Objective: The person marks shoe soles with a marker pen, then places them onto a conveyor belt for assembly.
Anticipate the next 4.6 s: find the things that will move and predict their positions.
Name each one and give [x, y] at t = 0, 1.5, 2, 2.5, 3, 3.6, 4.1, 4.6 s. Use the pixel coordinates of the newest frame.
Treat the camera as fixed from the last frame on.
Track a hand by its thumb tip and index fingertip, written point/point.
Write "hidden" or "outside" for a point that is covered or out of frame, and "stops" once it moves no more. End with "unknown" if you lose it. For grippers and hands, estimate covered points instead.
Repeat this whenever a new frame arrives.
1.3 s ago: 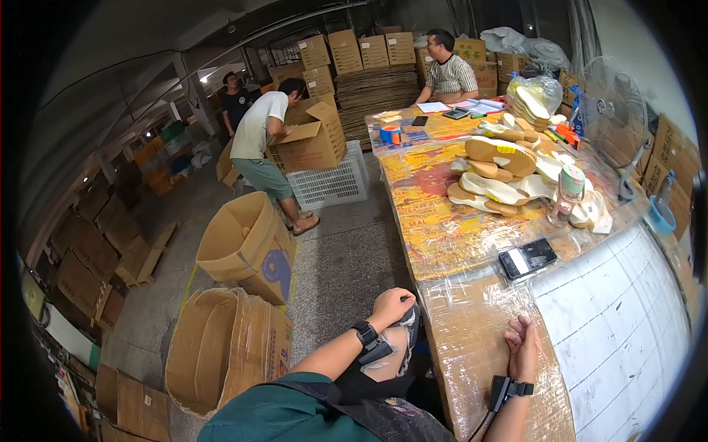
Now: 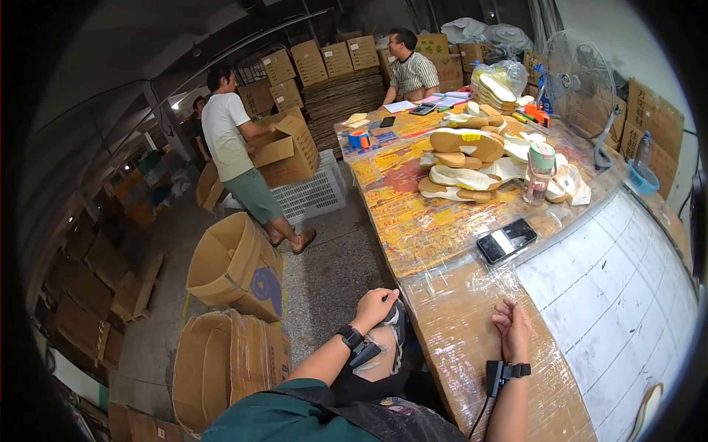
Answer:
left hand: [397, 293]/[394, 295] [376, 326]/[377, 309] [377, 309]/[369, 313] [378, 317]/[368, 326] [380, 318]/[368, 325] [358, 363]/[347, 369] [369, 336]/[353, 332] [354, 340]/[341, 341]

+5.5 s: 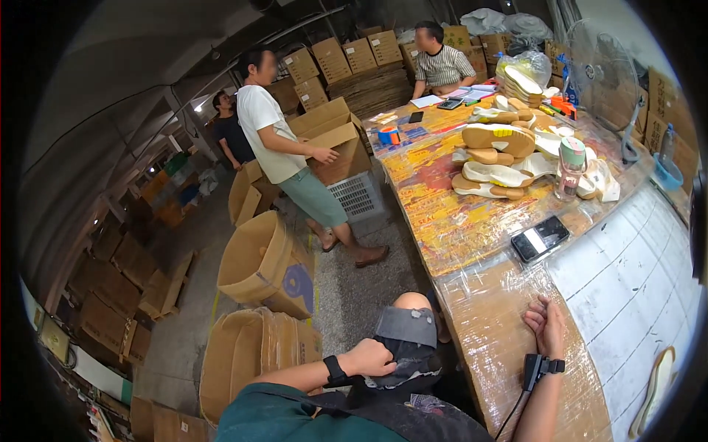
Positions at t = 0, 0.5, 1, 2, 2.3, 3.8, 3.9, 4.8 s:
left hand: [396, 364]/[381, 362] [402, 361]/[377, 360] [400, 354]/[381, 364] [409, 351]/[388, 364] [414, 348]/[386, 364] [401, 348]/[388, 363] stops

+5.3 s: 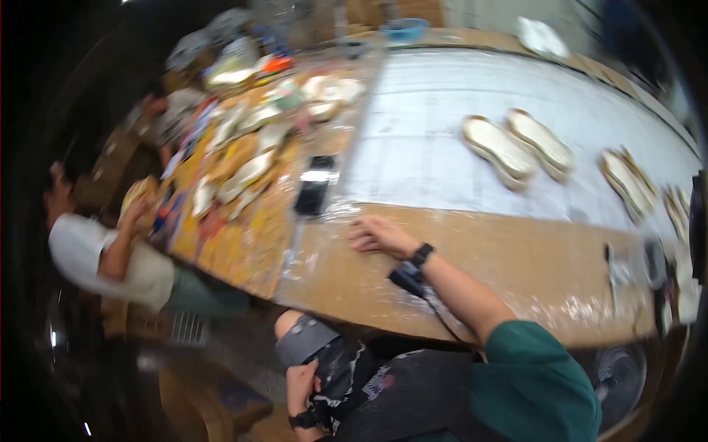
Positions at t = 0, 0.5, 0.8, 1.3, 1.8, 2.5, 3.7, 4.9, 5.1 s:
pair of white and tan shoe soles: [498, 151] [498, 151] [486, 161] [458, 167] [387, 209] [330, 318] [339, 350] [378, 306] [382, 295]
pair of white and tan shoe soles: [540, 143] [540, 143] [540, 143] [540, 143] [540, 143] [540, 143] [540, 143] [540, 143] [495, 142]
thin clear pen with blue tip: hidden hidden hidden hidden hidden [416, 299] [428, 363] hidden hidden
left hand: [315, 362]/[320, 381] [316, 360]/[319, 378] [317, 359]/[320, 378] [320, 360]/[323, 377] [320, 361]/[324, 379] [321, 289]/[338, 264] [325, 335]/[348, 310] [362, 301]/[362, 284] [376, 296]/[354, 276]
right hand: [364, 219]/[354, 225] [520, 149]/[530, 146] [522, 158]/[522, 157] [468, 166]/[471, 162] [461, 193]/[442, 190] [387, 313]/[385, 261] [395, 372]/[382, 327] [492, 180]/[487, 175] [530, 143]/[539, 151]

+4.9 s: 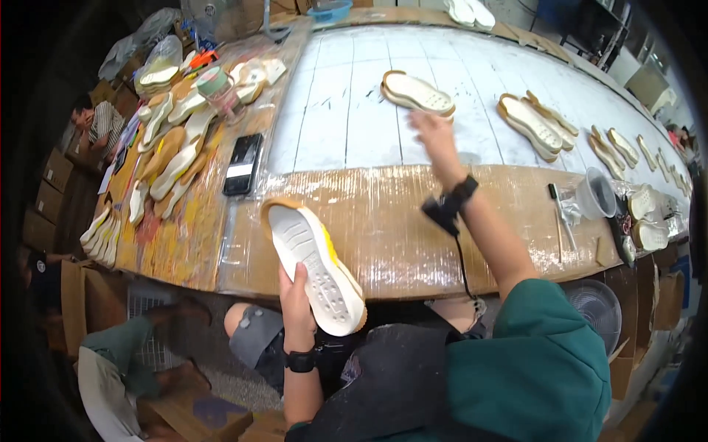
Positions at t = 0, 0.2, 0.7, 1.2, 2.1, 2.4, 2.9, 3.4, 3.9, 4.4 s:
pair of white and tan shoe soles: [315, 265] [319, 257] [312, 258] [309, 253] [304, 243] stops
pair of white and tan shoe soles: [418, 95] [414, 99] [340, 123] [244, 265] [286, 321] [241, 326] [254, 325] [268, 312] [315, 245] [302, 237]
pair of white and tan shoe soles: [530, 126] [530, 126] [530, 126] [530, 126] [530, 126] [530, 126] [530, 126] [530, 126] [530, 126] [490, 119]
thin clear pen with blue tip: hidden hidden hidden hidden [385, 309] [382, 311] [339, 308] [348, 292] hidden hidden
left hand: [299, 266]/[297, 251] [314, 261]/[288, 246] [305, 265]/[276, 241] [321, 279]/[262, 248] [247, 302]/[262, 263] [256, 317]/[259, 285] [281, 317]/[281, 287] [277, 306]/[269, 273] [297, 259]/[285, 231] [262, 275]/[252, 258]
right hand: [412, 127]/[407, 125] [450, 99]/[460, 106] [384, 147]/[373, 147] [351, 247]/[330, 244] [347, 333]/[318, 245] [361, 331]/[324, 286] [296, 308]/[272, 280] [305, 316]/[282, 253] [520, 122]/[520, 121] [511, 132]/[514, 142]

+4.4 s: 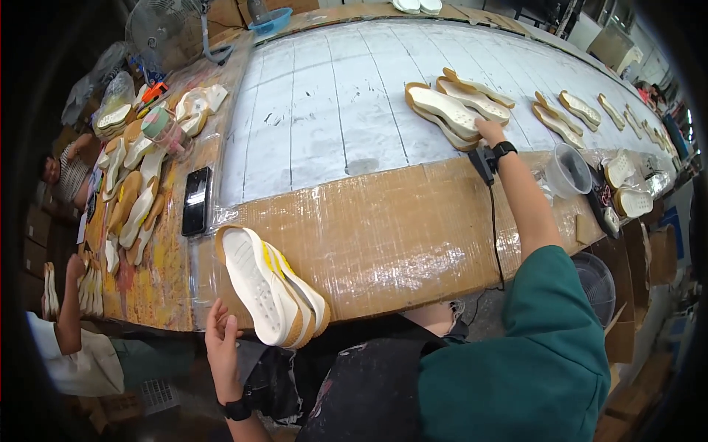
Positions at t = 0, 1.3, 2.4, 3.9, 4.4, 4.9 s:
pair of white and tan shoe soles: [301, 291] [301, 291] [301, 291] hidden [279, 301] [276, 297]
pair of white and tan shoe soles: [263, 285] [263, 285] [263, 285] hidden [245, 315] [246, 318]
pair of white and tan shoe soles: [444, 114] [223, 295] [211, 355] [257, 286] [210, 336] [211, 345]
thin clear pen with blue tip: hidden [306, 320] [336, 352] hidden hidden hidden
left hand: [232, 317]/[221, 299] [182, 312]/[193, 274] [192, 373]/[201, 339] [225, 278]/[242, 266] unknown
right hand: [473, 119]/[478, 128] [284, 363]/[233, 229] [305, 376]/[264, 329] [296, 275]/[295, 260] [275, 287]/[278, 272] [258, 321]/[252, 313]

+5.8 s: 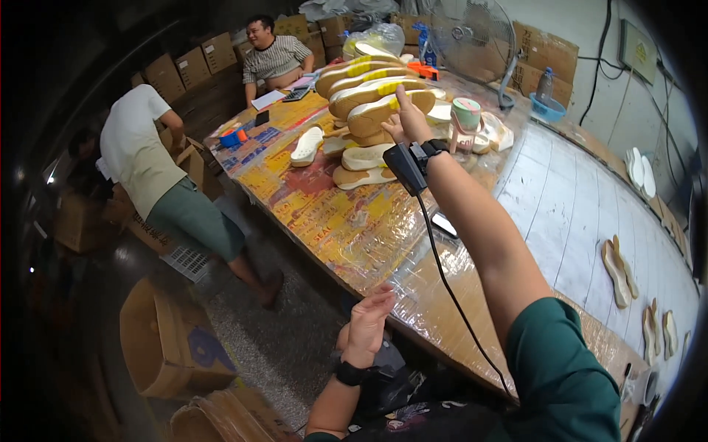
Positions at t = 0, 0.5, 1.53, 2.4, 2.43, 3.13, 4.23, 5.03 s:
pair of white and tan shoe soles: [387, 114] [385, 141] stops
pair of white and tan shoe soles: [374, 93] [376, 112] [376, 112] [376, 112] [376, 112] [376, 112] hidden hidden
pair of white and tan shoe soles: [362, 74] [364, 101] [364, 101] [364, 101] [364, 101] [364, 101] hidden hidden
pair of white and tan shoe soles: [618, 271] [618, 271] [594, 255] [598, 257] [597, 257] [550, 256] [485, 322] [502, 345]
left hand: [391, 301]/[390, 292] [385, 294]/[389, 286] [367, 285]/[369, 278] [384, 289]/[386, 283] [388, 287]/[390, 281] [443, 317]/[444, 303] [458, 310]/[489, 288] [487, 351]/[506, 326]
right hand: [400, 90]/[395, 97] [551, 247]/[543, 247] [604, 276]/[609, 276] [609, 263]/[609, 270] [610, 268]/[610, 273] [568, 293]/[555, 281] [545, 376]/[555, 310] [538, 372]/[549, 336]

